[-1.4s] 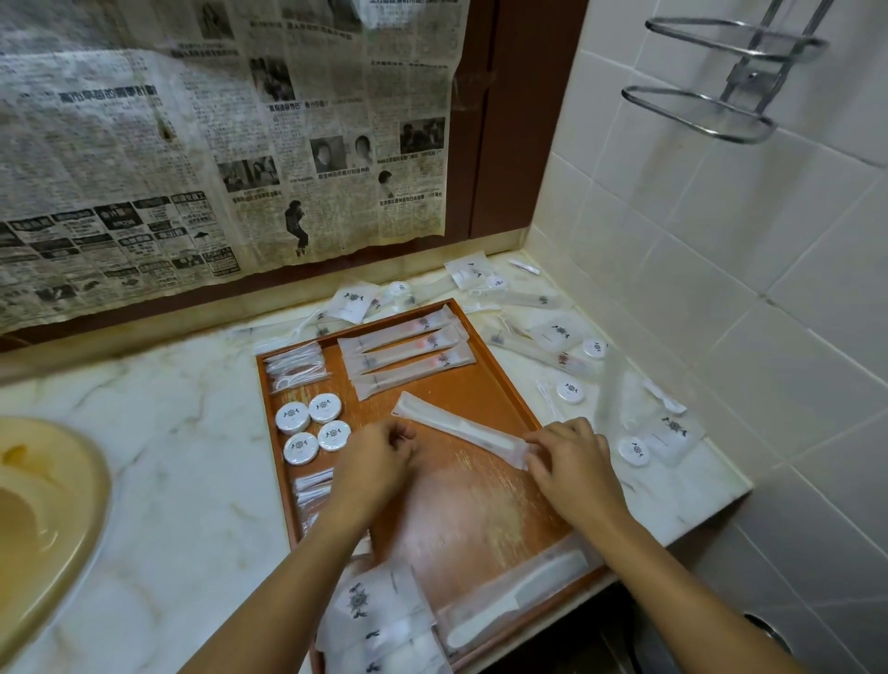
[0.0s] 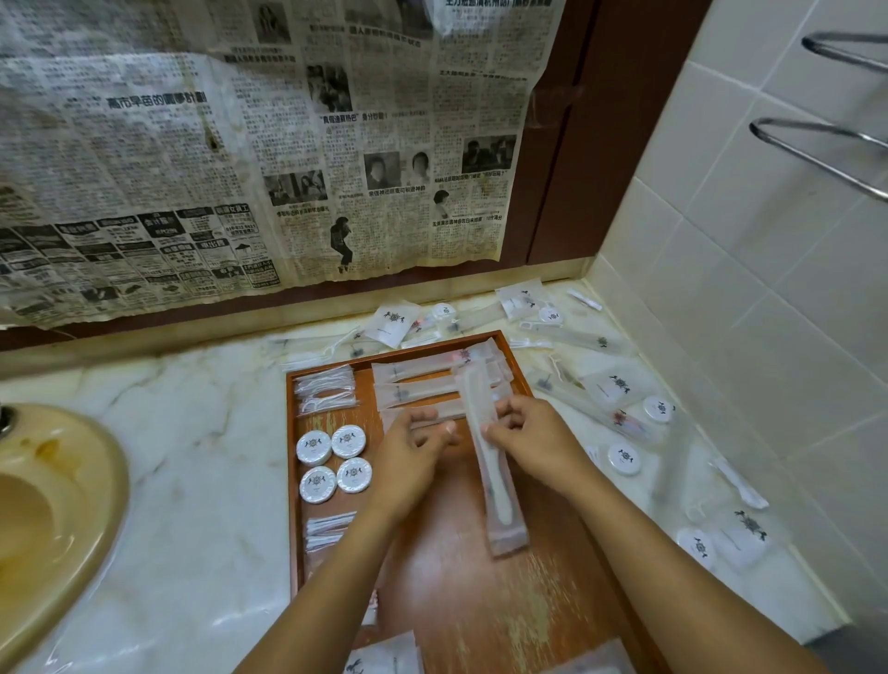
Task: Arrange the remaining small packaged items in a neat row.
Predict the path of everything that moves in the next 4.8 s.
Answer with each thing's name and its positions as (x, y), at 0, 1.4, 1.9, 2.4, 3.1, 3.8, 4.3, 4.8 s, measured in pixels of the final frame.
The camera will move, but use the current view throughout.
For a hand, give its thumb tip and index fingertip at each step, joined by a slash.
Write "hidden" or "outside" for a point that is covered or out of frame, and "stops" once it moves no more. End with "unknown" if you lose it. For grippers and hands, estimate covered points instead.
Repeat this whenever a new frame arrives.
white comb in frosted sleeve: (490, 456) (538, 633) (540, 652) (541, 659) (542, 659) (542, 659) (542, 659) hidden
left hand: (451, 424)/(439, 416) (481, 646)/(479, 633) (491, 654)/(484, 642) (490, 658)/(499, 636) (491, 663)/(496, 640) (489, 654)/(496, 632) (449, 500)/(456, 500) (347, 386)/(363, 384)
right hand: (485, 428)/(486, 424) (627, 598)/(630, 609) (624, 611)/(624, 617) (613, 668)/(635, 593) (623, 652)/(640, 589) (627, 646)/(637, 585) (568, 500)/(569, 466) (459, 369)/(451, 343)

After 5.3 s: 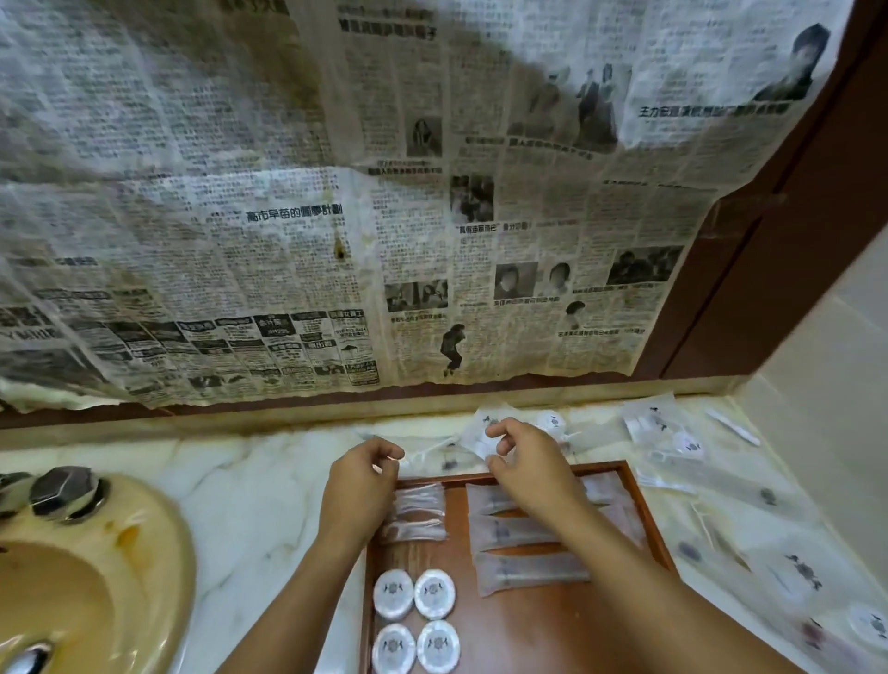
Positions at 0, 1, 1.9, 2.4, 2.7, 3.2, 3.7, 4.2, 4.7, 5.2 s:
clear packet of cotton swabs: (420, 454) (415, 457) (389, 456) (404, 498) (457, 577) (472, 615) stops
round white wrapped soap: (394, 649) (394, 649) (394, 649) (394, 649) (394, 649) (385, 616) (378, 620) (391, 597) (391, 591) (387, 622)
left hand: (388, 461)/(403, 457) (387, 450)/(390, 450) (381, 441)/(373, 441) (324, 481)/(322, 495) (357, 554)/(359, 563) (406, 640)/(391, 595) (385, 649)/(377, 590) (386, 635)/(394, 562) (406, 598)/(376, 575) (395, 649)/(398, 597)
right hand: (491, 455)/(487, 432) (448, 443)/(445, 435) (392, 452)/(387, 439) (423, 501)/(426, 500) (473, 593)/(473, 590) (491, 630)/(491, 626) (498, 627)/(494, 626) stops

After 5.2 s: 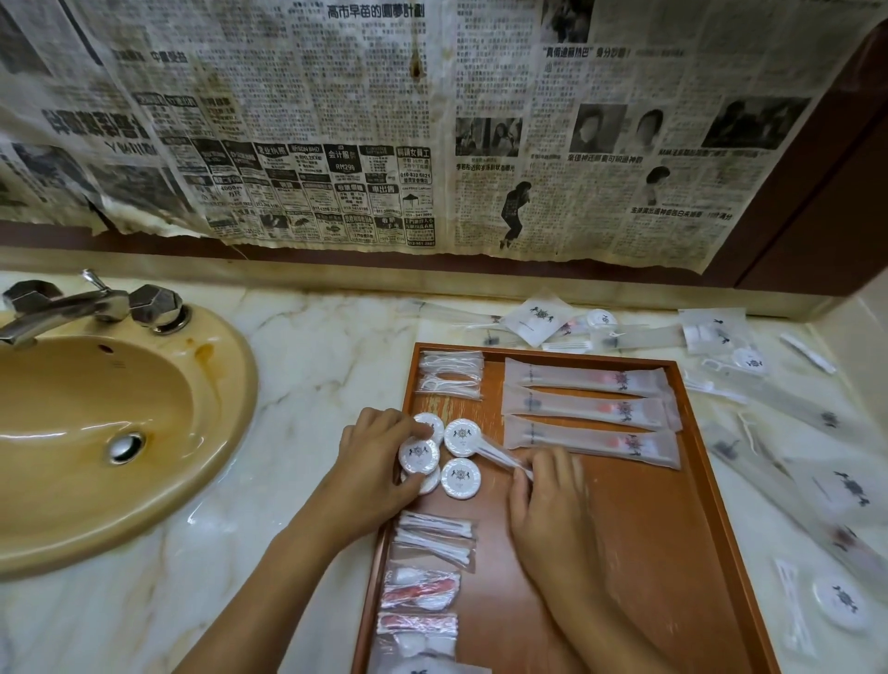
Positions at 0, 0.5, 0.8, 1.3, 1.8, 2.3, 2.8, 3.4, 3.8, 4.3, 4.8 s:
clear packet of cotton swabs: (499, 454) (499, 457) (499, 457) (496, 460) (472, 486) (438, 532) (434, 527) (430, 518) (436, 515) stops
round white wrapped soap: (418, 454) (420, 471) stops
left hand: (423, 471)/(430, 433) (413, 484)/(431, 442) (411, 487)/(428, 444) (405, 479)/(416, 441) (373, 481)/(391, 444) (373, 479)/(392, 446) (374, 477)/(393, 447) (372, 482)/(393, 447) (363, 475)/(388, 449) (462, 331)/(479, 317) (515, 301)/(508, 295)
right hand: (526, 473)/(522, 475) (524, 474)/(519, 475) (522, 473)/(519, 475) (519, 475)/(515, 476) (494, 498)/(495, 493) (456, 547)/(455, 540) (443, 547)/(443, 532) (432, 541)/(434, 529) (463, 483)/(461, 470) (562, 353)/(563, 332) (567, 337)/(562, 337)

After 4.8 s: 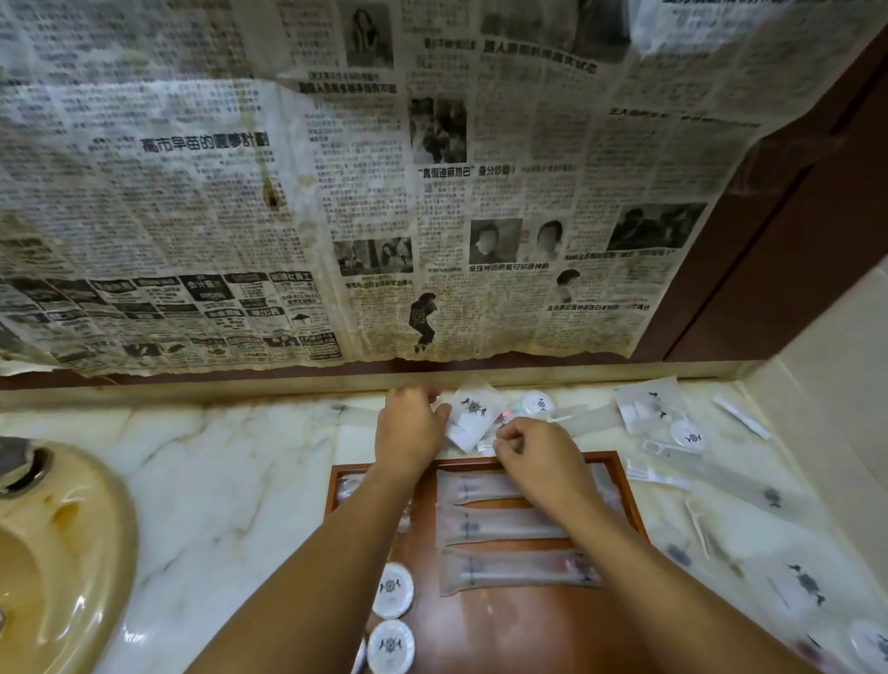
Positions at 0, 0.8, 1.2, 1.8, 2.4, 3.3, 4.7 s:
flat white sachet with logo: (470, 414) (471, 415) (431, 455) outside outside outside outside
left hand: (443, 399)/(436, 388) (450, 413)/(455, 418) (406, 473)/(409, 475) outside outside outside outside
right hand: (501, 439)/(497, 437) (490, 430)/(495, 415) (452, 467)/(454, 467) outside outside outside outside

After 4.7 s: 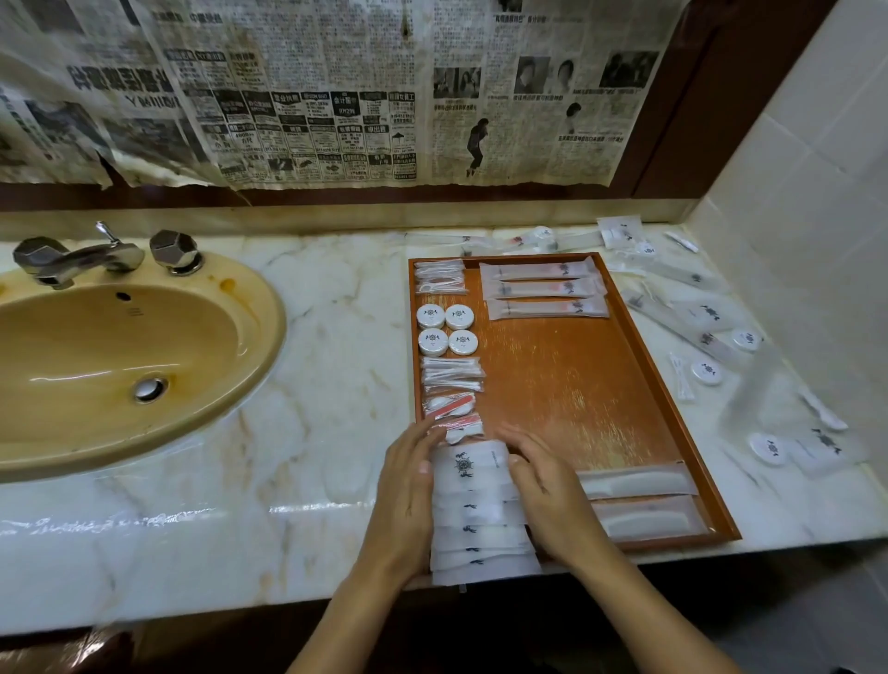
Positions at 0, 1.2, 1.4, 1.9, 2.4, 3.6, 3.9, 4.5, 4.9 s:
flat white sachet with logo: (472, 467) (459, 481) stops
toothbrush kit in frosted sleeve: (450, 240) (450, 240) (450, 240) (450, 240) (450, 238) (449, 223) (455, 246) (464, 292) (475, 311)
left hand: (425, 452)/(444, 424) (426, 339)/(444, 338) (448, 300)/(461, 295) (437, 253)/(451, 240) (399, 228)/(389, 224) (390, 209)/(396, 214) (400, 239)/(401, 239) (399, 275)/(405, 278) (408, 290)/(418, 291)
right hand: (509, 452)/(492, 424) (535, 348)/(530, 327) (540, 310)/(536, 289) (531, 241)/(525, 225) (492, 233)/(494, 223) (498, 217)/(497, 216) (507, 240)/(506, 245) (524, 288)/(522, 296) (535, 312)/(531, 324)

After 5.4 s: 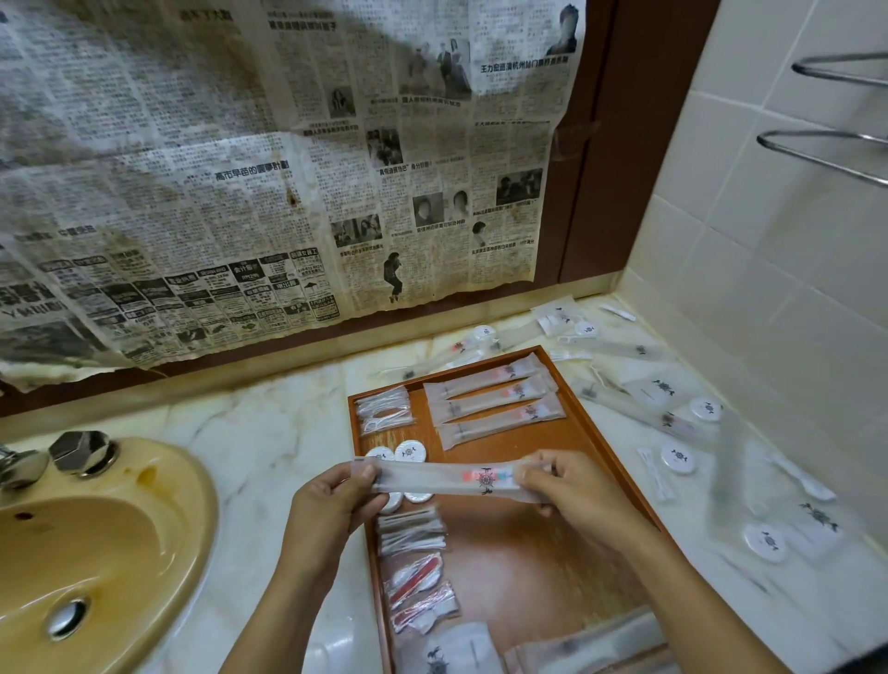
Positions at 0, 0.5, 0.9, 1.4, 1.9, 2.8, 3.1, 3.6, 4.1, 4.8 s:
toothbrush kit in frosted sleeve: (447, 478) (478, 463) (499, 452) (514, 447) stops
left hand: (370, 464)/(381, 462) (404, 451)/(414, 451) (425, 450)/(434, 453) (456, 446)/(446, 435) (487, 490)/(471, 466) (487, 496)/(468, 456) (486, 499)/(468, 452) (487, 499)/(467, 450) (485, 482)/(465, 442) (426, 356)/(423, 347)
right hand: (517, 474)/(509, 485) (538, 452)/(536, 464) (559, 436)/(555, 443) (574, 421)/(563, 411) (552, 470)/(538, 437) (551, 478)/(546, 441) (550, 475)/(547, 434) (552, 476)/(547, 431) (555, 461)/(545, 421) (506, 358)/(501, 346)

